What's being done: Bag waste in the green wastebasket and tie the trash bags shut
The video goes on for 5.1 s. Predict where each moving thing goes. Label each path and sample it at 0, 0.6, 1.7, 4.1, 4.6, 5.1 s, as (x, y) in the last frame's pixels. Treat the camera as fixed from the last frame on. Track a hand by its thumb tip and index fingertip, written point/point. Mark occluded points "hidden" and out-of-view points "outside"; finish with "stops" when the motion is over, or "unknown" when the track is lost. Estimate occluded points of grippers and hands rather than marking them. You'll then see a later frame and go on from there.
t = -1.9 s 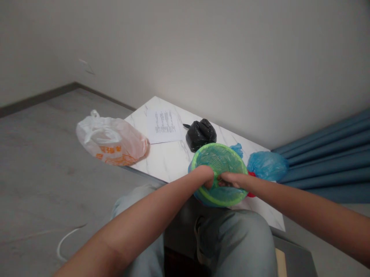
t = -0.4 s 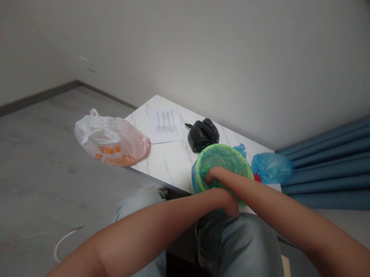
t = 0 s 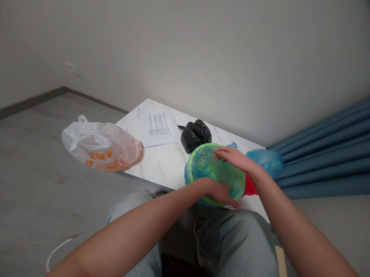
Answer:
green mesh wastebasket: hidden (220, 178) (228, 185) (214, 176) (215, 175) (221, 178)
large blue drawstring trash bag: hidden (221, 179) (229, 189) (214, 178) (215, 178) (222, 180)
crumpled red plastic bag: (250, 185) (240, 200) (293, 152) (287, 195) stops
right hand: (222, 154)/(219, 153) (231, 188)/(233, 178) (254, 159)/(256, 145) (235, 161)/(233, 164) (239, 160)/(239, 164) (243, 160)/(241, 162)

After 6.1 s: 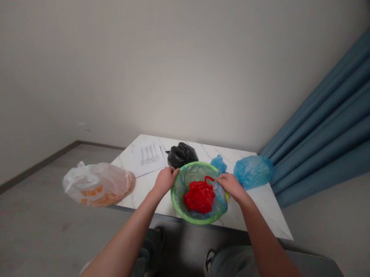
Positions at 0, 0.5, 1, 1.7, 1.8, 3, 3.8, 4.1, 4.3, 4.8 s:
green mesh wastebasket: (200, 193) (201, 190) (201, 190) (193, 188) (192, 187) (187, 203) stops
large blue drawstring trash bag: (202, 195) (203, 192) (203, 191) (196, 188) (196, 187) (197, 183) (196, 189) stops
left hand: (180, 170)/(175, 178) (177, 175)/(176, 177) (178, 185)/(177, 188) (173, 172)/(172, 174) (174, 171)/(172, 171) (170, 176)/(167, 182) (178, 166)/(177, 173) (180, 173)/(178, 177) (178, 178)/(177, 177) (175, 168)/(180, 166)
right hand: (217, 180)/(217, 184) (228, 166)/(227, 176) unknown

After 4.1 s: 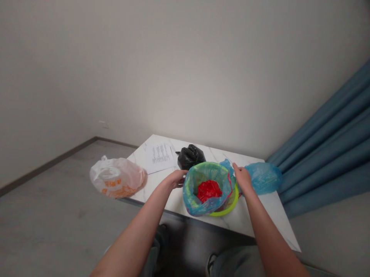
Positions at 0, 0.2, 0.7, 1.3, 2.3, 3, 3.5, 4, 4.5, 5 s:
large blue drawstring trash bag: (208, 189) (206, 189) (208, 188) (208, 190) (209, 188) (209, 187) (212, 183) stops
left hand: (191, 172)/(189, 176) (189, 177)/(188, 176) (187, 168)/(191, 166) (193, 166)/(194, 172) (185, 165)/(186, 166) (185, 163)/(186, 166) (177, 154)/(178, 155) (195, 163)/(183, 151) (176, 153)/(176, 154) (184, 155)/(182, 149)
right hand: (233, 164)/(233, 175) (227, 169)/(226, 175) (231, 163)/(227, 167) (222, 166)/(221, 172) (235, 178)/(232, 182) (238, 171)/(240, 173) (258, 170)/(254, 163) (249, 166)/(255, 161) (244, 168)/(246, 171) (249, 162)/(246, 164)

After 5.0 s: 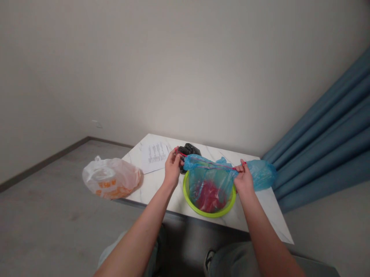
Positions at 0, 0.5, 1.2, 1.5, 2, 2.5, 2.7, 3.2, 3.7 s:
large blue drawstring trash bag: (210, 183) (209, 189) (210, 195) (210, 194) (209, 195) (207, 196) (207, 194) (209, 191) (212, 201)
left hand: (180, 154)/(178, 147) (204, 167)/(206, 168) (209, 175)/(209, 170) (205, 171)/(205, 175) (206, 175)/(207, 175) (204, 176)/(203, 181) (199, 170)/(198, 171) (189, 160)/(187, 154) (211, 182)/(217, 173)
right hand: (245, 160)/(242, 162) (217, 164)/(214, 171) (207, 170)/(204, 178) (211, 167)/(205, 168) (210, 168)/(212, 168) (204, 180)/(201, 178) (212, 173)/(210, 179) (230, 166)/(227, 168) (217, 170)/(209, 171)

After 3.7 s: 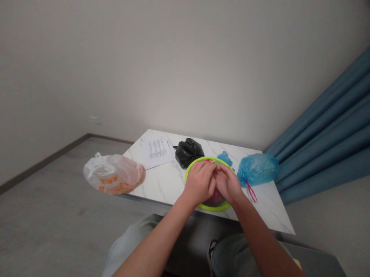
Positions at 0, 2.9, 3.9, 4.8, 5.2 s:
green mesh wastebasket: (211, 185) (214, 188) (222, 194) (215, 177) (211, 179)
large blue drawstring trash bag: (214, 195) (300, 223) stops
small blue cloth: (224, 158) (243, 162) (217, 174) (201, 181) (220, 186)
left hand: (213, 177)/(220, 168) (189, 179)/(189, 177) (198, 195)/(198, 188) (199, 181)/(197, 177) (196, 178)/(194, 178)
right hand: (219, 164)/(211, 165) (245, 163)/(248, 159) (226, 164)/(220, 165) (200, 179)/(194, 180) (214, 195)/(213, 194)

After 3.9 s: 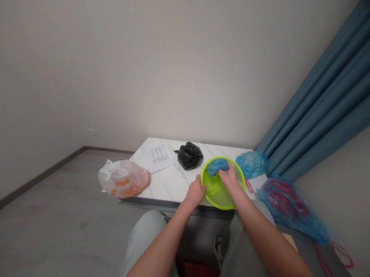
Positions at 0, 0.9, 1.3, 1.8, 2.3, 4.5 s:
green mesh wastebasket: (223, 183) (215, 171) (212, 173) (223, 175) (229, 180) (226, 193)
small blue cloth: (217, 166) (204, 176) (219, 180) (229, 163) (215, 167) (218, 180)
left hand: (203, 186)/(202, 181) (202, 175)/(200, 172) (200, 172)/(198, 173) (209, 181)/(209, 181) (211, 185)/(213, 184) (204, 181)/(202, 185)
right hand: (223, 158)/(219, 160) (203, 173)/(198, 176) (215, 187)/(215, 187) (228, 166)/(234, 160) (211, 165)/(214, 158) (206, 186)/(211, 181)

